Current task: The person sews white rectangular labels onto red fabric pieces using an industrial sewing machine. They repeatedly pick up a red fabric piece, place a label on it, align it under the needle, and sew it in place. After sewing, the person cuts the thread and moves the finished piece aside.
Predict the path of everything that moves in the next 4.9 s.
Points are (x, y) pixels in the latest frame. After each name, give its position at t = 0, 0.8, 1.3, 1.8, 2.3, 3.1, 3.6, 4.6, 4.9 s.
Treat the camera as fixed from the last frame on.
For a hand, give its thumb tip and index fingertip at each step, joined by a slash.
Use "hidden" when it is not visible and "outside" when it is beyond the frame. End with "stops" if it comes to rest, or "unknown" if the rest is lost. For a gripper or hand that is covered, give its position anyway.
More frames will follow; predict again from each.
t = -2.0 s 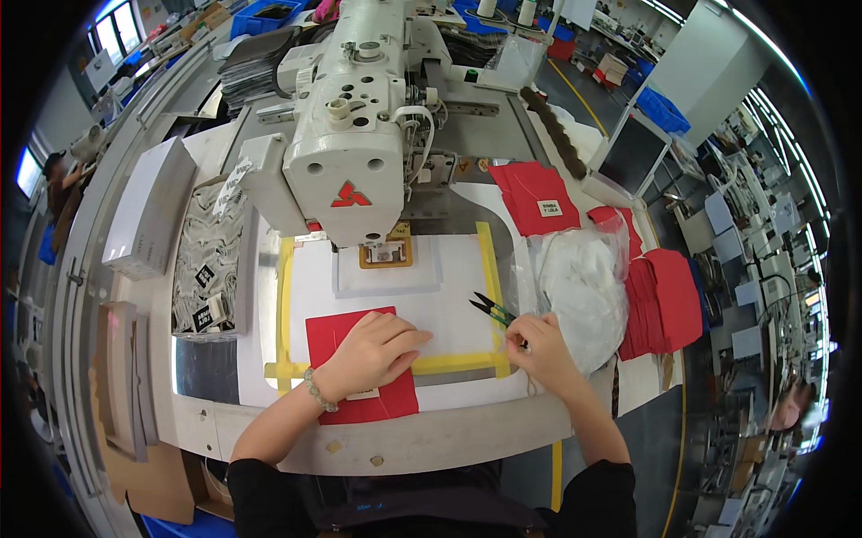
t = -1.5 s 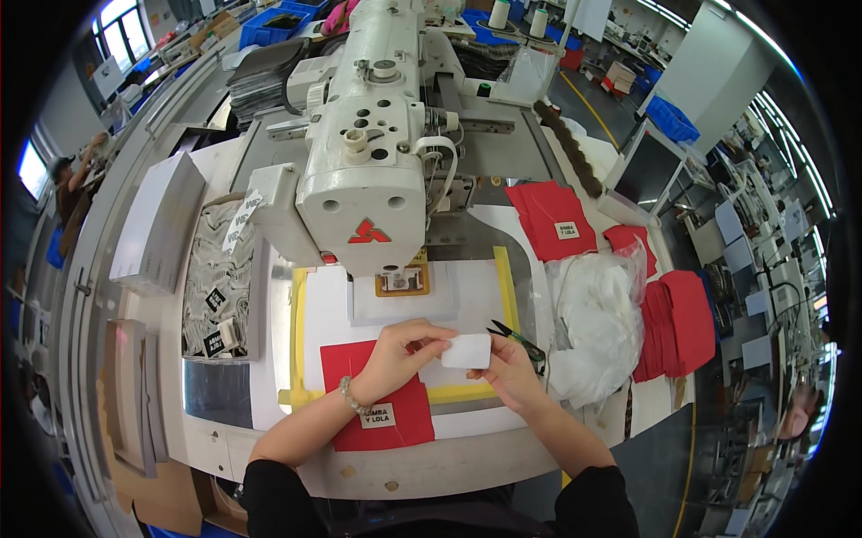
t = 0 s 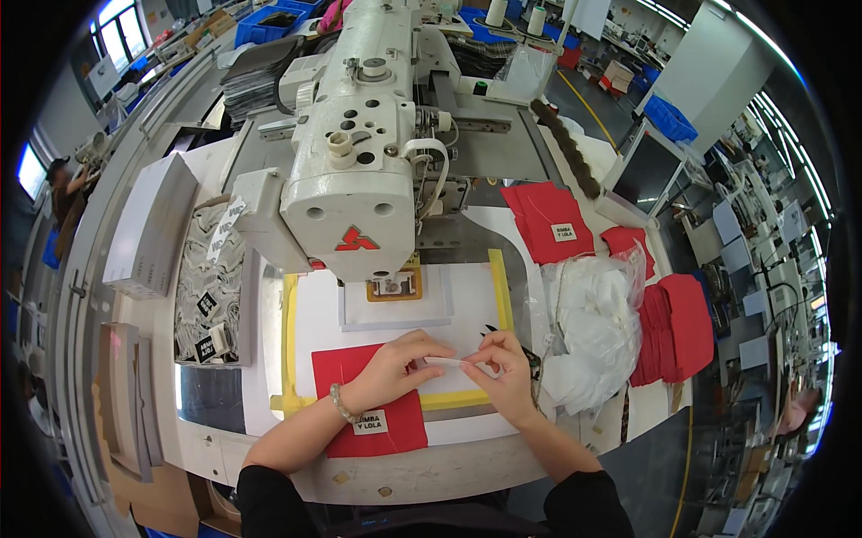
small white backing patch: (444, 362) (418, 329) (406, 305) (395, 287) stops
left hand: (440, 372)/(450, 357) (404, 368)/(415, 341) (399, 376)/(403, 311) (410, 371)/(398, 302) (415, 366)/(396, 298) (430, 355)/(390, 291) (424, 342)/(388, 290) (345, 365)/(332, 330) (349, 371)/(342, 353)
right hand: (463, 368)/(469, 362) (439, 326)/(430, 320) (427, 339)/(422, 308) (423, 334)/(420, 305) (423, 332)/(419, 302) (425, 330)/(421, 300) (424, 326)/(422, 299) (481, 365)/(477, 335) (457, 388)/(446, 364)

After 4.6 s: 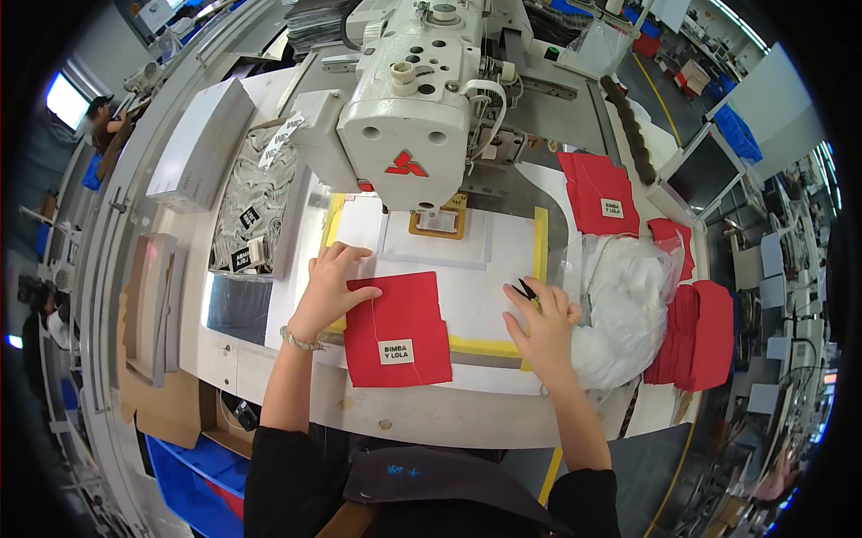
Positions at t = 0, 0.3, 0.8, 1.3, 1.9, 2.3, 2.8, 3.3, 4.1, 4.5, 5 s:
red fabric piece with sewn label: (397, 330) (398, 327) (401, 331) (347, 327) (319, 304) (315, 299) stops
green and black thread snips: (531, 295) (531, 295) (531, 295) (531, 295) (531, 295) (531, 295) (531, 295) (531, 295) (531, 295) (534, 303) (557, 255)
small stack of red fabric pieces: (711, 331) (711, 331) (711, 331) (711, 331) (711, 331) (711, 335) (744, 328) (561, 373) (406, 338) (424, 335) (441, 323)
left hand: (374, 292)/(369, 257) (377, 300)/(373, 281) (376, 295)/(379, 286) (331, 287)/(340, 283) (297, 268)/(307, 253) (342, 268)/(353, 247) (415, 298)/(425, 281) (426, 337)/(498, 337) (382, 311)/(391, 270) (397, 302)/(410, 278) (419, 285)/(433, 260)
right hand: (505, 319)/(508, 288) (478, 337)/(472, 310) (478, 331)/(476, 304) (473, 332)/(477, 308) (685, 374)/(722, 351) (688, 374)/(706, 354) (752, 358)/(757, 358) (584, 386)/(604, 375) (416, 372)/(422, 361) (503, 318)/(503, 313) (531, 267)/(532, 259)

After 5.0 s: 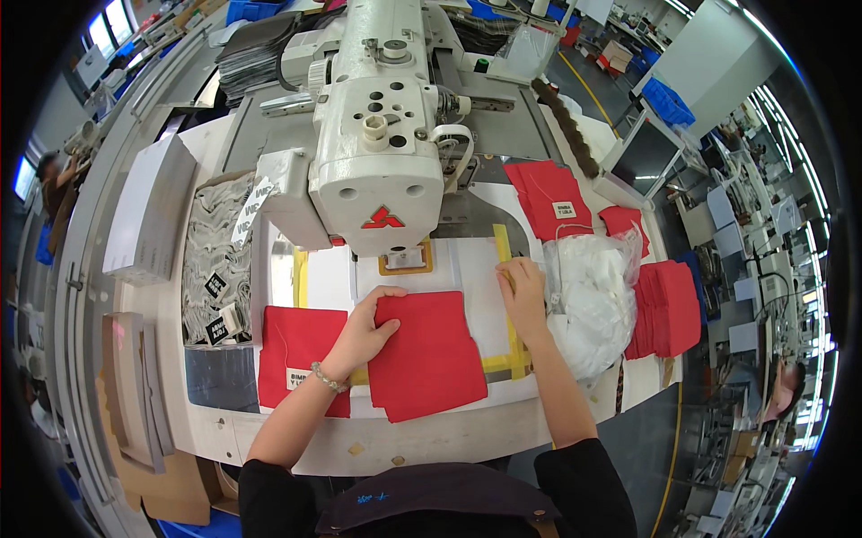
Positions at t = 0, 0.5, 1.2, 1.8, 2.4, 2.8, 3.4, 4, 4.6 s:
single red fabric piece: hidden hidden hidden (424, 367) (440, 337) (451, 329) (475, 286) (476, 277) (415, 263)
left hand: (397, 323)/(405, 296) (399, 332)/(415, 304) (398, 337)/(408, 311) (399, 327)/(396, 322) (429, 348)/(423, 299) (431, 376)/(445, 350) (422, 322)/(435, 305) (423, 318)/(438, 302) (374, 302)/(382, 284)
right hand: (497, 282)/(498, 274) (492, 308)/(496, 304) (497, 298)/(499, 295) (470, 341)/(466, 333) (469, 345)/(459, 312) (478, 361)/(481, 304) (499, 314)/(515, 258) (506, 301)/(513, 246) (458, 262)/(461, 243)

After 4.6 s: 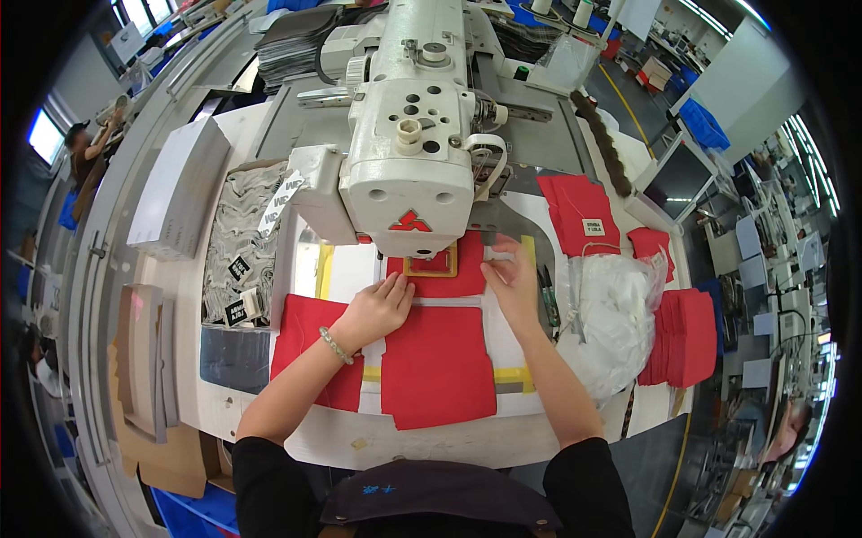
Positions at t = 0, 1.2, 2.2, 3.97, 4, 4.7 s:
left hand: (397, 300)/(407, 284) (393, 304)/(387, 286) (387, 307)/(385, 298) (387, 308)/(383, 295) (387, 307)/(383, 296) (248, 310)/(235, 294)
right hand: (484, 270)/(489, 251) (492, 298)/(472, 280) (490, 304)/(478, 292) (474, 295)/(473, 276) stops

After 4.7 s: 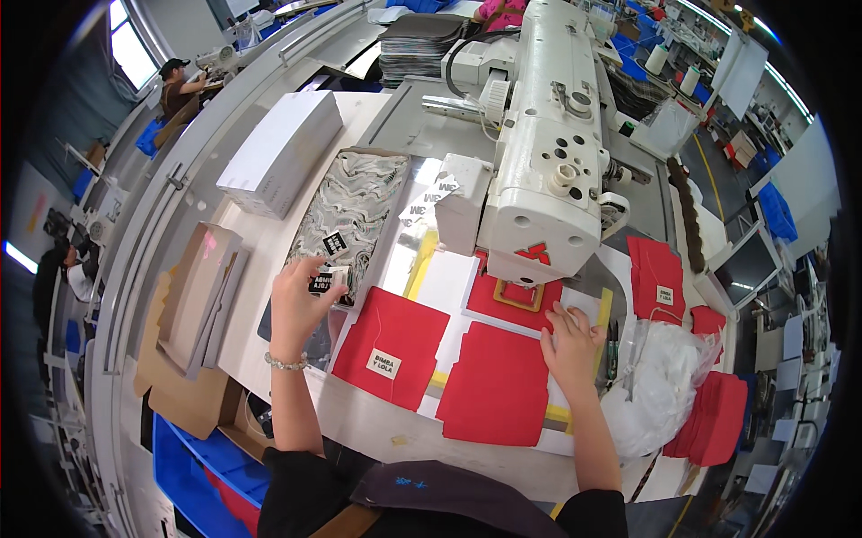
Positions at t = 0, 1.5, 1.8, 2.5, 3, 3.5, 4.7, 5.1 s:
white label with black lettering: (323, 281) (326, 243) (475, 337) (511, 309) (517, 295) stops
left hand: (334, 284)/(326, 265) (342, 244)/(340, 238) (472, 335)/(469, 329) (502, 313)/(504, 304) (494, 311)/(504, 307) (490, 315)/(501, 301) (495, 330)/(510, 303) (501, 334)/(513, 293)
right hand: (546, 332)/(550, 314) (535, 348)/(538, 333) (500, 350)/(499, 331) (521, 316)/(520, 309) (527, 308)/(528, 300) (527, 307)/(528, 300) (525, 315)/(519, 302) (537, 317)/(532, 303)

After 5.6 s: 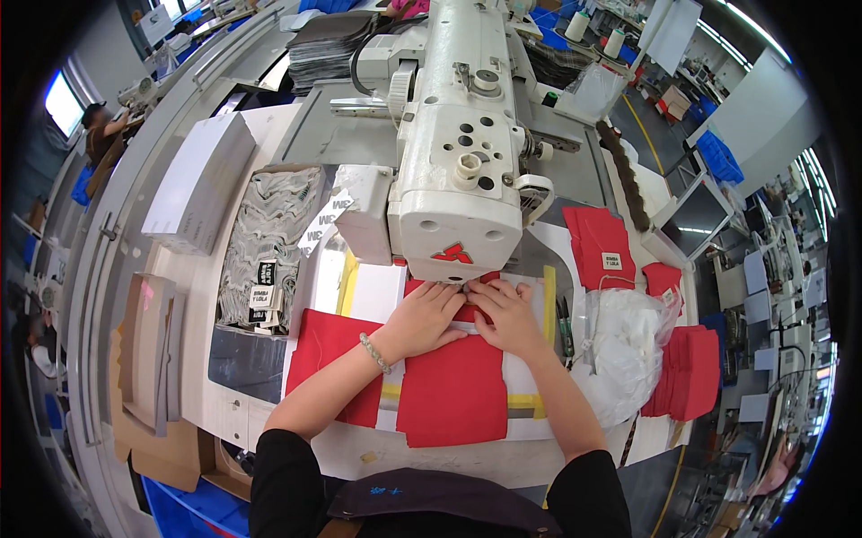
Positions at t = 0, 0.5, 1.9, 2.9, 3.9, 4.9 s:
left hand: (463, 334)/(463, 297) (465, 331)/(466, 298) (423, 317)/(421, 276) (430, 318)/(418, 276) (428, 316)/(420, 278) (421, 296)/(412, 273)
right hand: (478, 315)/(471, 299) (476, 325)/(471, 310) (487, 295)/(483, 287) (464, 316)/(452, 295) (467, 314)/(448, 294) (465, 301)/(451, 278)

